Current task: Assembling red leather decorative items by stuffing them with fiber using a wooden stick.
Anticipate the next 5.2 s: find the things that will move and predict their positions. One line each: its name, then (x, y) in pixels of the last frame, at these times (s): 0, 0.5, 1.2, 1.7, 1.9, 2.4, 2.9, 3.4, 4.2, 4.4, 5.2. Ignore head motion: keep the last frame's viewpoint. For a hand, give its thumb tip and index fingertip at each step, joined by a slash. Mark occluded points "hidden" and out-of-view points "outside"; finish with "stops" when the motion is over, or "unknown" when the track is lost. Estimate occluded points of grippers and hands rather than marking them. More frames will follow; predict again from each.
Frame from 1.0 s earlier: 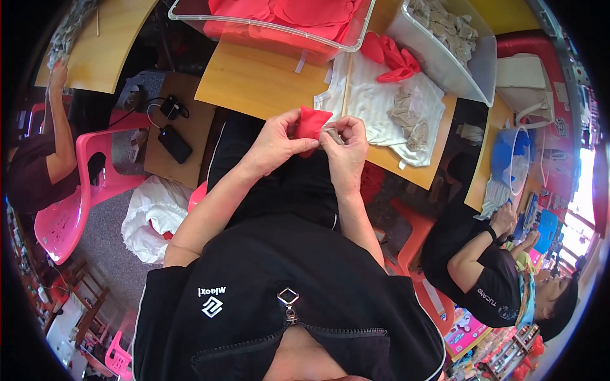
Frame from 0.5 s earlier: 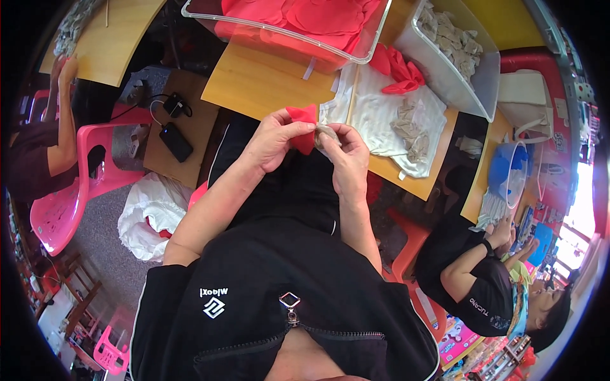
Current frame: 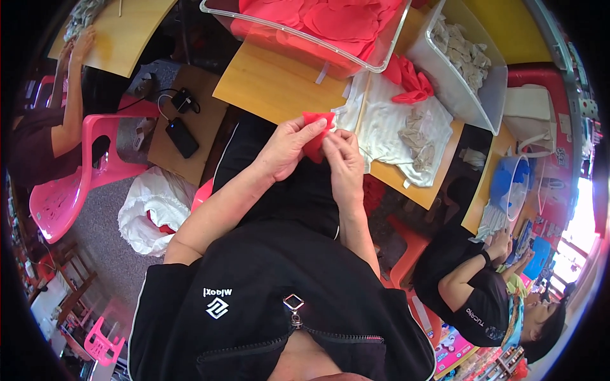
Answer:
red leather pouch piece: (316, 133) (317, 131) (294, 110) (310, 75) (290, 74) (292, 101) (279, 111) (296, 91) (300, 97) (282, 106) (290, 80)
beige fiber stuffing piece: (333, 131) (332, 138) hidden hidden hidden (301, 106) (291, 109) hidden hidden hidden (304, 85)
left hand: (323, 124)/(329, 119) (319, 143)/(322, 124) (290, 108)/(302, 111) (238, 110)/(258, 111) (240, 124)/(259, 128) (262, 113)/(271, 106) (268, 98)/(277, 95) (239, 98)/(249, 94) (277, 133)/(274, 116) (281, 127)/(277, 107) (241, 118)/(250, 111)
right hand: (326, 142)/(323, 135) (328, 139)/(333, 135) (293, 129)/(302, 110) (304, 91)/(303, 71) (304, 93)/(299, 74) (313, 113)/(303, 97) (296, 129)/(292, 113) (301, 108)/(305, 96) (305, 103)/(310, 95) (291, 116)/(294, 108) (300, 93)/(307, 84)

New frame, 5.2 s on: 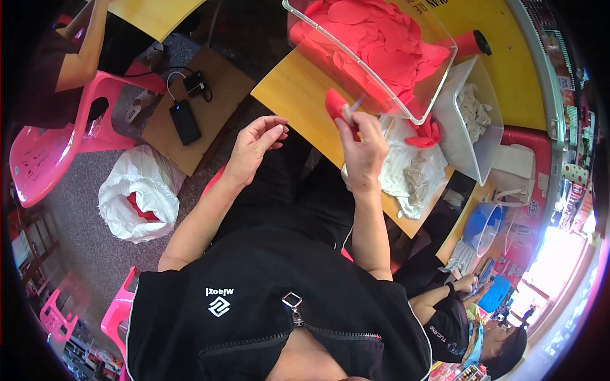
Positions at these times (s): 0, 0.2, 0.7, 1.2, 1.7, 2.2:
red leather pouch piece: (336, 107) (326, 119) (304, 132) (311, 147) (308, 151) (304, 157)
beige fiber stuffing piece: (348, 115) (336, 125) hidden hidden hidden hidden
left hand: (279, 127)/(286, 123) (290, 131)/(295, 127) (299, 125)/(305, 119) (308, 140)/(313, 132) (298, 133)/(306, 130) (298, 138)/(306, 134)
right hand: (343, 121)/(351, 115) (334, 130)/(338, 122) (316, 150)/(319, 137) (324, 142)/(319, 141) (324, 155)/(327, 144) (314, 158)/(315, 148)

